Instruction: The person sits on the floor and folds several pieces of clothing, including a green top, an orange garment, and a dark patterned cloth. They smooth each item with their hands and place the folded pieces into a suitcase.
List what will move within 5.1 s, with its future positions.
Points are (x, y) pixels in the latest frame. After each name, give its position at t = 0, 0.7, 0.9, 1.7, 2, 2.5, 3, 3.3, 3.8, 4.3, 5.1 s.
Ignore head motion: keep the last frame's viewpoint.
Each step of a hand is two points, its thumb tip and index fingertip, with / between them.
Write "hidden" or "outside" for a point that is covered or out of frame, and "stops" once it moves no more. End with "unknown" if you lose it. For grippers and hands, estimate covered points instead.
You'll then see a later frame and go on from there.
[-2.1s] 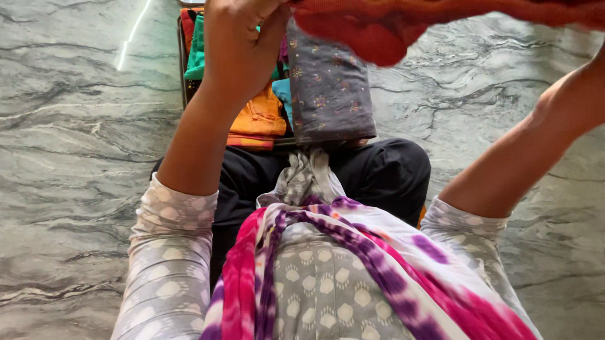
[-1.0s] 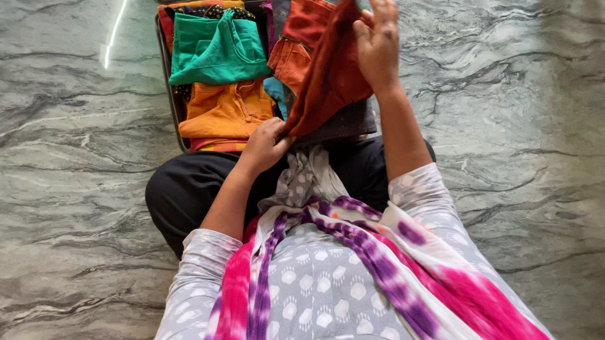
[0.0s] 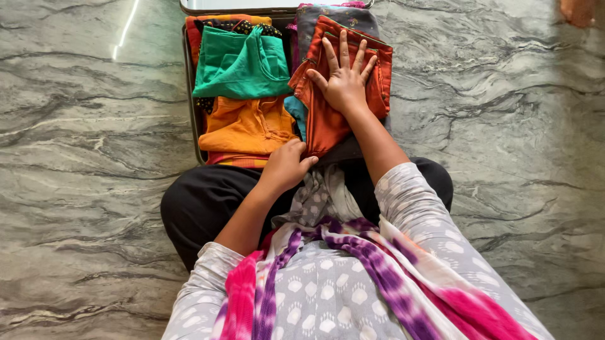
rust-orange blouse: (340, 83) (341, 77) (343, 75) (343, 79) (343, 78) (344, 73) (342, 70) (346, 73) (351, 67) (345, 73) (345, 74)
left hand: (316, 158)/(301, 155) (318, 152)/(301, 148) (318, 154)/(301, 148) (316, 158)/(306, 149) (316, 158)/(306, 150) (319, 154)/(307, 145) (316, 150)/(305, 141) (312, 154)/(307, 144) (320, 155)/(314, 142) (317, 158)/(309, 147) (321, 156)/(308, 145)
right hand: (309, 74)/(326, 39) (313, 89)/(329, 55) (314, 99)/(328, 68) (312, 75)/(328, 41) (312, 75)/(328, 43) (317, 77)/(330, 48) (318, 86)/(329, 57) (322, 97)/(332, 70) (320, 111)/(333, 81) (314, 73)/(334, 37) (317, 84)/(332, 54)

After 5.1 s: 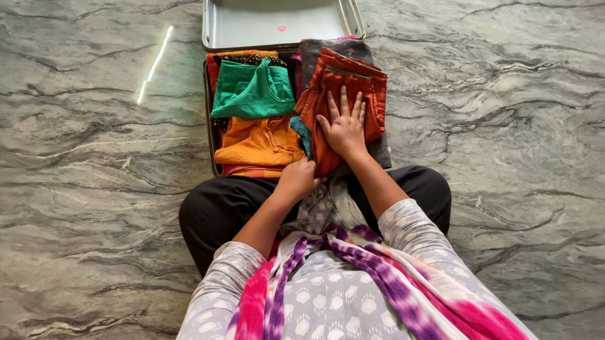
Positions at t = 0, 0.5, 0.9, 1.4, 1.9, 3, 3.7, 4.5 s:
right hand: (318, 117)/(329, 91) (320, 129)/(329, 104) (321, 140)/(329, 116) (312, 136)/(326, 107) (318, 111)/(330, 82) (317, 113)/(328, 88) (316, 156)/(325, 130) (311, 114)/(330, 81)

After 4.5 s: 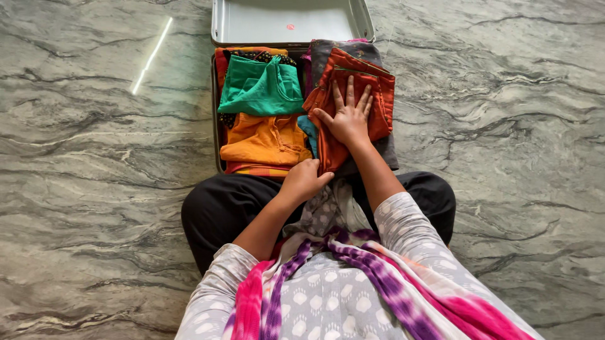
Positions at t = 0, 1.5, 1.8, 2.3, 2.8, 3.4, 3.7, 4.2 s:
left hand: (332, 174)/(315, 171) (327, 177)/(312, 174) (329, 176)/(313, 175) (332, 177)/(313, 176) (330, 178)/(313, 179) (331, 180)/(314, 181) (332, 178)/(314, 180) (328, 188)/(314, 180)
right hand: (314, 112)/(335, 80) (306, 135)/(322, 107) (309, 109)/(330, 80) (311, 107)/(332, 79) (315, 134)/(333, 105) (315, 143)/(325, 118) (316, 118)/(332, 90) (319, 110)/(334, 84)

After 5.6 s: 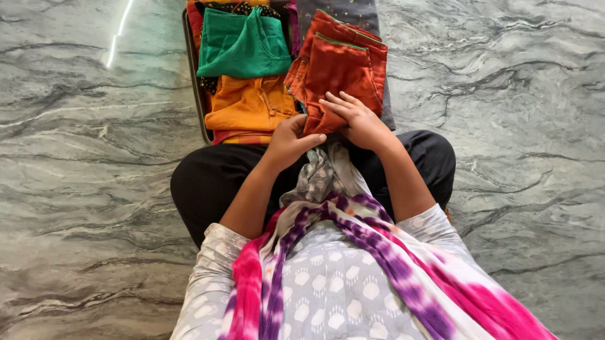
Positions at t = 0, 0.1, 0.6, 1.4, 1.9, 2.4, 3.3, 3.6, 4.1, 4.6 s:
rust-orange blouse: (337, 72) (335, 75) (339, 71) (334, 68) (329, 80) (325, 82) (331, 89) (333, 84) (344, 75) (343, 124)
left hand: (321, 137)/(323, 125) (321, 135)/(317, 129) (305, 119)/(301, 114) (311, 123)/(305, 121) (324, 118)/(328, 113) (329, 119)/(322, 112) (321, 127)/(323, 122) (299, 104)/(310, 106) (332, 124)/(323, 90) (338, 129)/(309, 84)
right hand: (344, 131)/(321, 101) (346, 127)/(322, 103) (351, 77)/(347, 70) (358, 109)/(363, 60) (342, 116)/(341, 81) (337, 108)/(342, 79) (295, 99)/(320, 63) (307, 123)/(326, 88) (334, 106)/(341, 85) (360, 136)/(340, 125)

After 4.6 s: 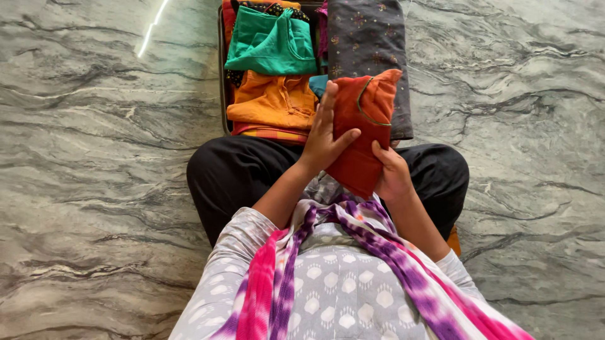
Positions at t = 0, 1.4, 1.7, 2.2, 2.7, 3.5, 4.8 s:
rust-orange blouse: (363, 130) (294, 108) (292, 114) (311, 106) stops
green top: (270, 42) (270, 42) (270, 42) (270, 42) (301, 49) (398, 119) (385, 119)
left hand: (359, 133)/(335, 89) (298, 132)/(313, 104) (317, 161)/(323, 123) (302, 57)/(280, 39) (299, 62)/(256, 38) (388, 161)/(400, 145) (352, 125)/(349, 118)
right hand: (379, 142)/(360, 131) (393, 143)/(372, 134) (385, 145)/(368, 140) (367, 156)/(355, 153) (352, 169)/(343, 167) (434, 104)/(393, 102) (455, 86)/(476, 75)

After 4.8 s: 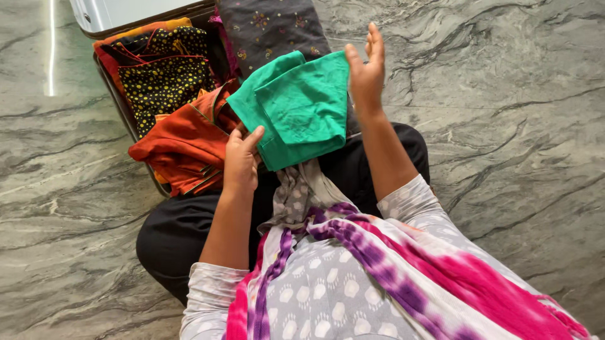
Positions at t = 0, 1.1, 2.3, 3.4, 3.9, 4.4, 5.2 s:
green top: (293, 109) (295, 103) (274, 95) (269, 96) (276, 99) (284, 97) (285, 89)
left hand: (260, 129)/(257, 119) (263, 120)/(264, 112) (250, 145)/(247, 131) (249, 145)/(251, 138) (251, 140)/(252, 131) (259, 143)/(256, 127) (275, 146)/(262, 129)
right hand: (352, 48)/(372, 26) (279, 158)/(277, 98) (295, 87)/(299, 63) (313, 36)/(327, 59) (328, 52)/(336, 63) (350, 50)/(342, 41) (354, 47)/(354, 37)

